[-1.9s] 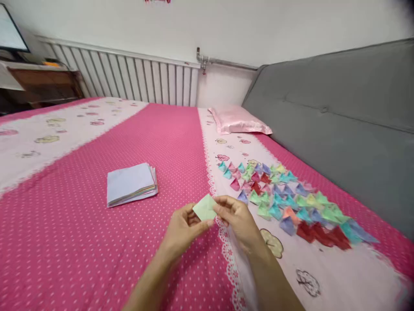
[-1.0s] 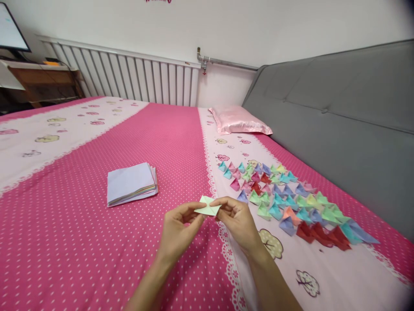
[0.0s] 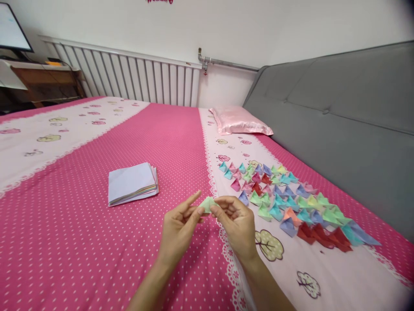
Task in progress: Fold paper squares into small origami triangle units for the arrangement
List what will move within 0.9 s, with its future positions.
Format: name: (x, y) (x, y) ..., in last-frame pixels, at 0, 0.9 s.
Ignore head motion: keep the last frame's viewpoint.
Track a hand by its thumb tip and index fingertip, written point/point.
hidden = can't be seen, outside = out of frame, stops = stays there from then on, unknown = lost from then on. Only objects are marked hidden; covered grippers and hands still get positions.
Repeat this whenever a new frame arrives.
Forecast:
left hand: (204, 209)/(199, 191) (205, 214)/(207, 205)

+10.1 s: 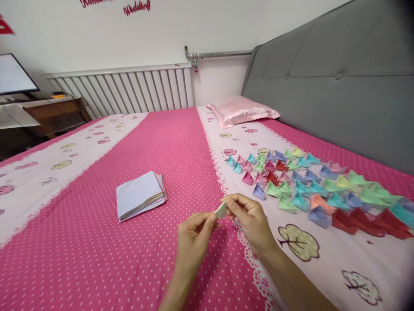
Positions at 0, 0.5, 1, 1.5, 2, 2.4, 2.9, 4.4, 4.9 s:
light green folded paper: (221, 211) (218, 211) (214, 214) (209, 216) (206, 216) (212, 224) (221, 218) (227, 210) (218, 213)
left hand: (216, 218)/(220, 215) (220, 217)/(218, 206) (221, 218)/(221, 203) (211, 216)/(207, 197) (218, 219)/(200, 193) (225, 224)/(209, 194) (226, 223)/(229, 230) (225, 228)/(214, 205) (210, 223)/(212, 214)
right hand: (228, 200)/(223, 204) (224, 205)/(217, 199) (218, 217)/(210, 203) (222, 218)/(208, 213) (222, 218)/(209, 211) (215, 215)/(210, 213) (222, 208)/(226, 220) (228, 201)/(231, 214) (218, 211)/(217, 212)

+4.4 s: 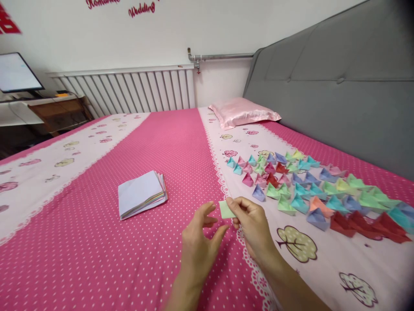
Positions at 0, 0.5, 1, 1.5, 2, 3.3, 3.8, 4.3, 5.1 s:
light green folded paper: (227, 210) (218, 212) (216, 212) (216, 213) (214, 211) (215, 214) (216, 215) (216, 217) hidden
left hand: (224, 227)/(214, 204) (210, 221)/(212, 213) (219, 220)/(218, 223) (217, 219)/(215, 221) (217, 215)/(208, 203) (214, 219)/(215, 211) (213, 217)/(213, 216) (215, 224)/(217, 215) (216, 223)/(219, 218)
right hand: (228, 201)/(231, 214) (218, 210)/(217, 211) (220, 212)/(218, 214) (222, 209)/(217, 210) (221, 212)/(219, 208) (221, 215)/(219, 209) (223, 216)/(219, 209) (220, 220)/(215, 215) (219, 219)/(216, 218)

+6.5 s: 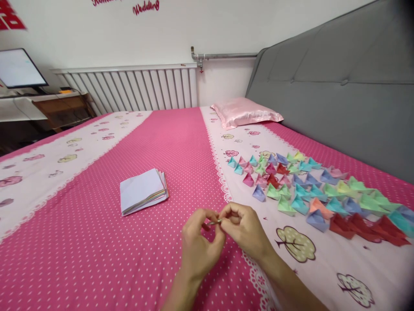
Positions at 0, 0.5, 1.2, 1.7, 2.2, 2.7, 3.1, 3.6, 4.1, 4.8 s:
light green folded paper: (215, 223) (215, 232) (218, 217) (214, 214) (210, 218) (215, 218) (215, 220) (219, 226) (216, 222) (216, 221)
left hand: (217, 226)/(218, 224) (220, 230)/(219, 230) (216, 220)/(213, 217) (209, 213)/(211, 207) (214, 214)/(212, 214) (216, 215)/(213, 216) (217, 217)/(215, 218) (221, 225)/(220, 230) (216, 220)/(216, 224) (215, 215)/(218, 226)
right hand: (223, 221)/(221, 222) (225, 225)/(222, 227) (228, 211)/(228, 215) (227, 219)/(225, 218) (221, 228)/(216, 220) (223, 215)/(216, 208) (222, 217)/(212, 208) (221, 215)/(222, 211) (223, 216)/(215, 214) (221, 220)/(215, 218)

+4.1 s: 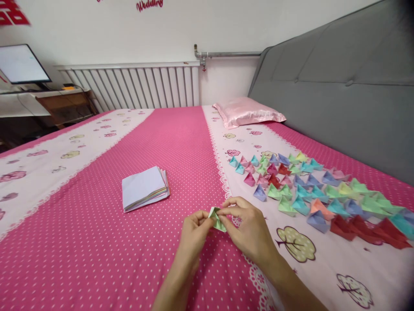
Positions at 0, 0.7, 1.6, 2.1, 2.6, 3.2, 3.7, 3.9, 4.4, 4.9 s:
light green folded paper: (217, 219) (218, 219) (216, 221) (215, 214) (215, 213) (215, 214) (224, 206) (221, 206) (219, 210) (220, 209)
left hand: (217, 218)/(217, 222) (216, 213)/(219, 224) (215, 216)/(222, 218) (215, 216)/(220, 210) (218, 213)/(222, 207) (218, 213)/(223, 210) (233, 225)/(219, 195) (229, 221)/(220, 196) (230, 224)/(223, 200) (224, 222)/(221, 202)
right hand: (224, 214)/(216, 212) (223, 218)/(216, 215) (223, 221)/(218, 224) (222, 219)/(218, 224) (223, 216)/(219, 220) (224, 218)/(216, 218) (227, 202)/(221, 201) (228, 204)/(223, 200) (226, 211)/(220, 200) (229, 211)/(226, 210)

